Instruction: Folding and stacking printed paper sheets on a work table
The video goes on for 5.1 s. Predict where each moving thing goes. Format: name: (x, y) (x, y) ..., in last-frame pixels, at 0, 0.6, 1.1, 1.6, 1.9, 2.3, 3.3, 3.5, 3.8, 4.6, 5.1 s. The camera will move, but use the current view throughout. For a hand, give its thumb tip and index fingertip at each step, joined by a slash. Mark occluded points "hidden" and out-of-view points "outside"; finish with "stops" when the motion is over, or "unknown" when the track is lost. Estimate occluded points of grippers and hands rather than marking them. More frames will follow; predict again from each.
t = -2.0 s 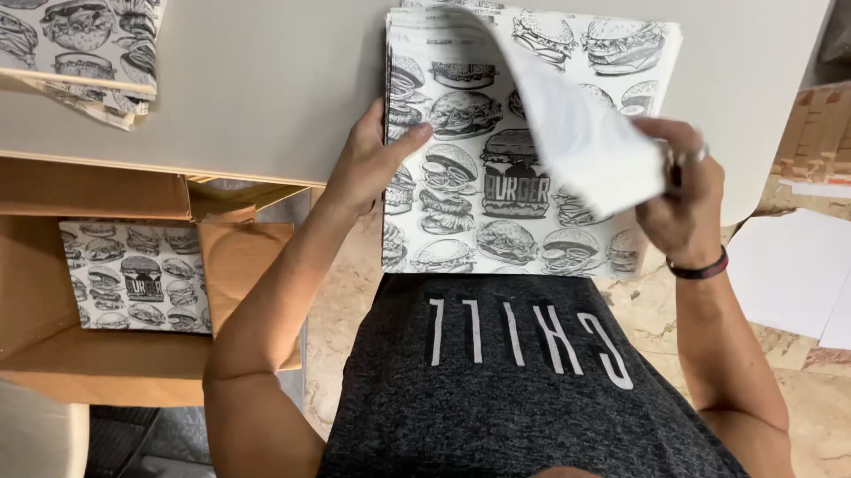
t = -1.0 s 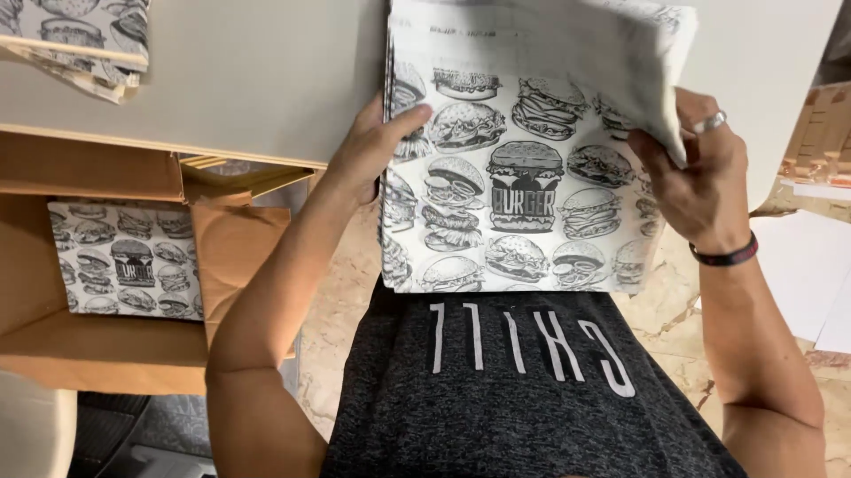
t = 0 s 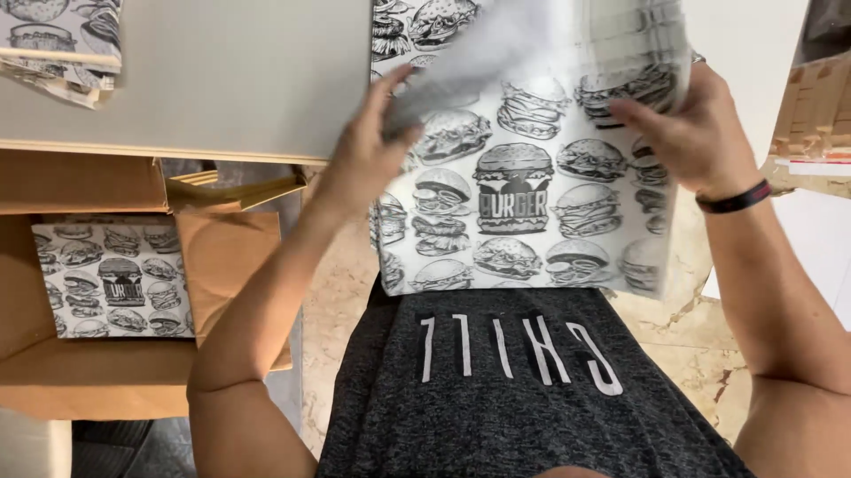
stack of burger-print paper sheets: (521, 153) (515, 160) (521, 168) (509, 158) (511, 152) (543, 40) (575, 82) (565, 97) (583, 90) (517, 90) (513, 69)
left hand: (419, 132)/(410, 70) (416, 147)/(415, 75) (417, 158)/(449, 89) (413, 126)/(402, 100) (408, 127)/(406, 96) (386, 33)/(368, 8) (395, 98)/(411, 37) (374, 65)/(377, 39) (393, 66)/(371, 28) (412, 54)/(364, 45) (515, 7)/outside
right hand: (613, 108)/(609, 86) (611, 108)/(628, 81) (616, 90)/(627, 97) (609, 98)/(625, 94) (628, 120)/(633, 105) (802, 38)/(786, 21) (682, 59)/(669, 19) (712, 40)/(698, 10) (737, 41)/(738, 18) (626, 76)/(626, 90) (661, 76)/(682, 97)

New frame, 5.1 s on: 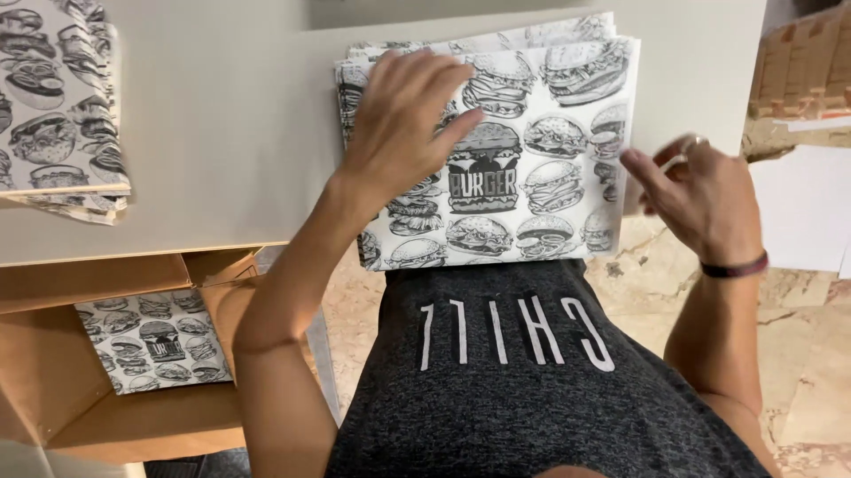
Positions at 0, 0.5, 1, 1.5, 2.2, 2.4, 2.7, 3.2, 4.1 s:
stack of burger-print paper sheets: (488, 159) (482, 151) (484, 148) (482, 149) (486, 159) (483, 160) (481, 159) (480, 165) (487, 198)
left hand: (482, 118)/(471, 73) (527, 73)/(502, 52) (518, 81)/(500, 50) (518, 80)/(504, 51) (359, 140)/(291, 91) (379, 184)/(325, 135) (487, 128)/(472, 59) (550, 105)/(506, 55) (532, 198)/(528, 204)
right hand: (627, 158)/(650, 167) (561, 244)/(561, 276) (575, 244)/(554, 269) (607, 307)/(578, 291) (639, 100)/(669, 55) (587, 65)/(598, 24) (567, 29)/(563, 29) (554, 34)/(555, 37) (513, 96)/(517, 37)

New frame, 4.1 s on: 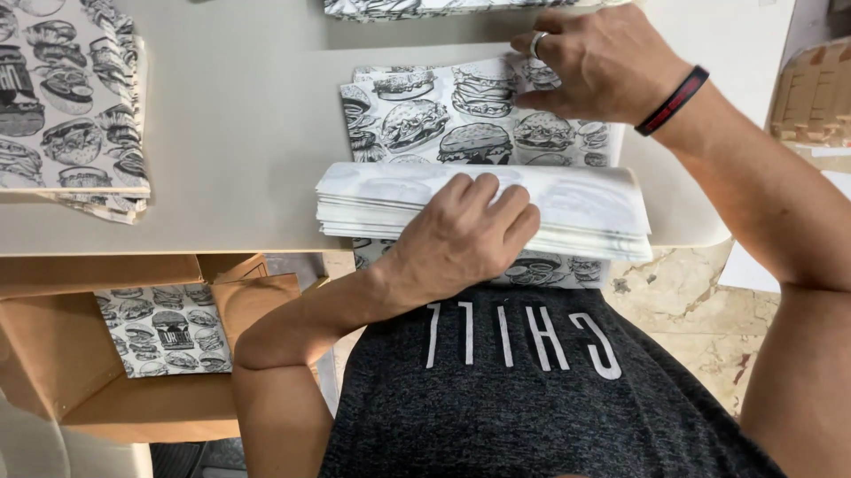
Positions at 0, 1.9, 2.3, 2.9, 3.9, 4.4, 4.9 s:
stack of burger-print paper sheets: (481, 199) (478, 179) (483, 189) (486, 159) (502, 151) (490, 162) (500, 154)
single burger-print paper sheet: (481, 143) hidden (586, 181) (488, 159) hidden hidden hidden
left hand: (524, 200)/(519, 207) (533, 117)/(535, 98) (449, 81)/(461, 79) (426, 284)/(377, 195) (410, 251)/(376, 207) (381, 162)/(370, 126) (476, 67)/(460, 63)

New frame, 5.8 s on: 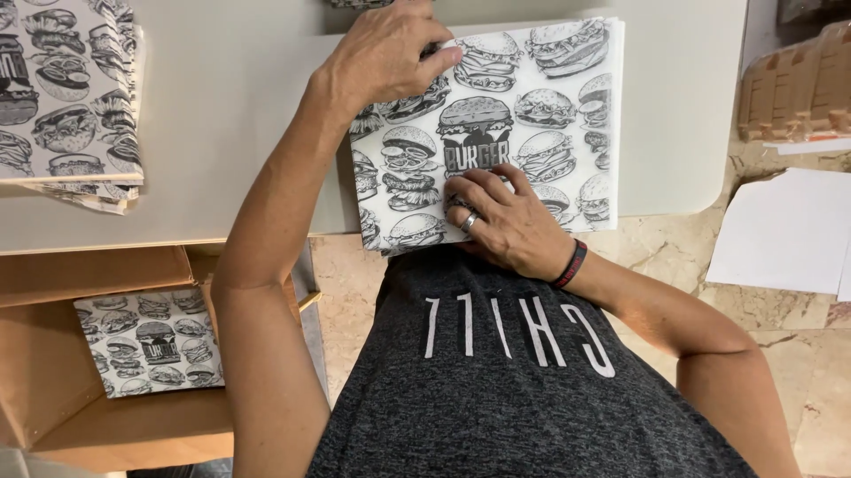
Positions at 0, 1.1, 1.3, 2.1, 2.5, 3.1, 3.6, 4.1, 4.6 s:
left hand: (460, 53)/(446, 49) (405, 251)/(353, 188) (405, 247)/(359, 195) (550, 75)/(554, 31) (474, 64)/(433, 5) (382, 93)/(337, 43) (555, 72)/(548, 34) (537, 47)/(536, 12) (553, 60)/(524, 90)
right hand: (462, 221)/(453, 210) (594, 167)/(629, 132) (594, 165)/(631, 130) (607, 72)/(627, 26) (630, 63)/(661, 18) (604, 78)/(637, 25) (607, 58)/(616, 16) (671, 78)/(646, 14) (631, 66)/(584, 38)

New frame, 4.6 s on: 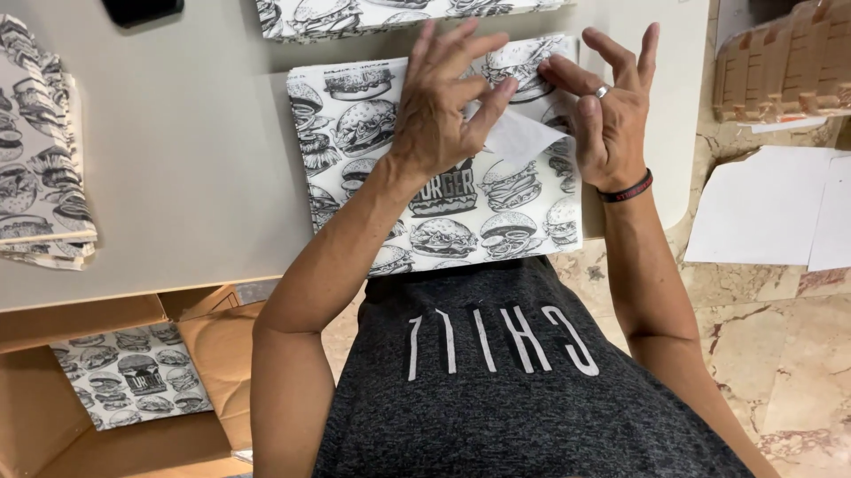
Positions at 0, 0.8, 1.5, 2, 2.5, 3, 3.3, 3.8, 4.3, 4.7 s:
left hand: (513, 87)/(488, 112) (509, 84)/(483, 111) (506, 87)/(497, 84) (490, 74)/(484, 118) (508, 91)/(479, 105) (488, 97)/(493, 114) (508, 84)/(481, 106) (502, 87)/(495, 74) (515, 103)/(508, 88) (495, 98)/(497, 96)
right hand: (591, 99)/(544, 62) (576, 73)/(563, 61) (603, 72)/(604, 43) (575, 73)/(564, 55) (565, 91)/(551, 70) (576, 66)/(577, 46) (559, 77)/(555, 62) (559, 89)/(578, 101) (550, 96)/(570, 106) (559, 87)/(568, 102)

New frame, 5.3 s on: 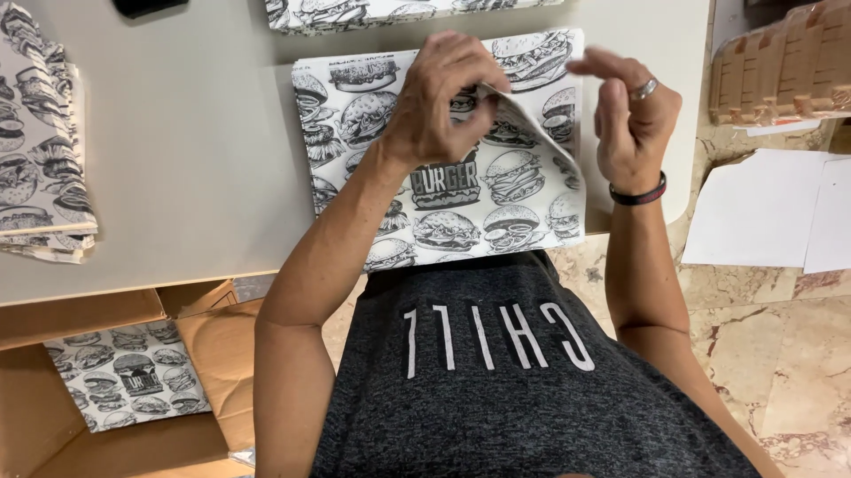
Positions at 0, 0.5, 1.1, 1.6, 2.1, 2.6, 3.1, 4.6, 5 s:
left hand: (494, 105)/(501, 98) (511, 84)/(487, 102) (498, 76)/(485, 106) (504, 79)/(497, 75) (504, 92)/(503, 85) (509, 93)/(510, 85) (510, 98)/(522, 67) (509, 89)/(476, 108) (513, 95)/(478, 107)
right hand: (615, 79)/(586, 60) (575, 79)/(563, 39) (602, 58)/(595, 22) (622, 77)/(621, 21) (590, 123)/(559, 88) (577, 107)/(561, 82) (562, 96)/(568, 99) (614, 82)/(592, 27) (594, 91)/(568, 39)

